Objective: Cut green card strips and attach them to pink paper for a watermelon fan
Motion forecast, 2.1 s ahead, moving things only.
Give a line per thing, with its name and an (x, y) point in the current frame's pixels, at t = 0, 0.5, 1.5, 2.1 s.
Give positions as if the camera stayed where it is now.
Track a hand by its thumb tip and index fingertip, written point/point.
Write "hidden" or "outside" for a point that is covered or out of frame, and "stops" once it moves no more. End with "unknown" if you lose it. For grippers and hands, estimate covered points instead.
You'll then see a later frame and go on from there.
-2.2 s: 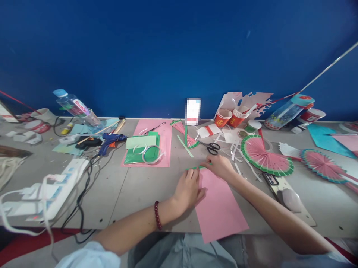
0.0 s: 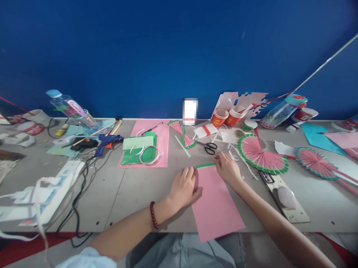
pink paper sheet: (215, 203) (215, 204) (206, 202) (197, 195)
left hand: (201, 188)/(196, 173) (201, 188)/(196, 171) (199, 184)/(203, 168) (190, 163)/(189, 161)
right hand: (216, 159)/(215, 159) (206, 176)/(198, 168) (214, 165)/(209, 161) (211, 165)/(209, 165)

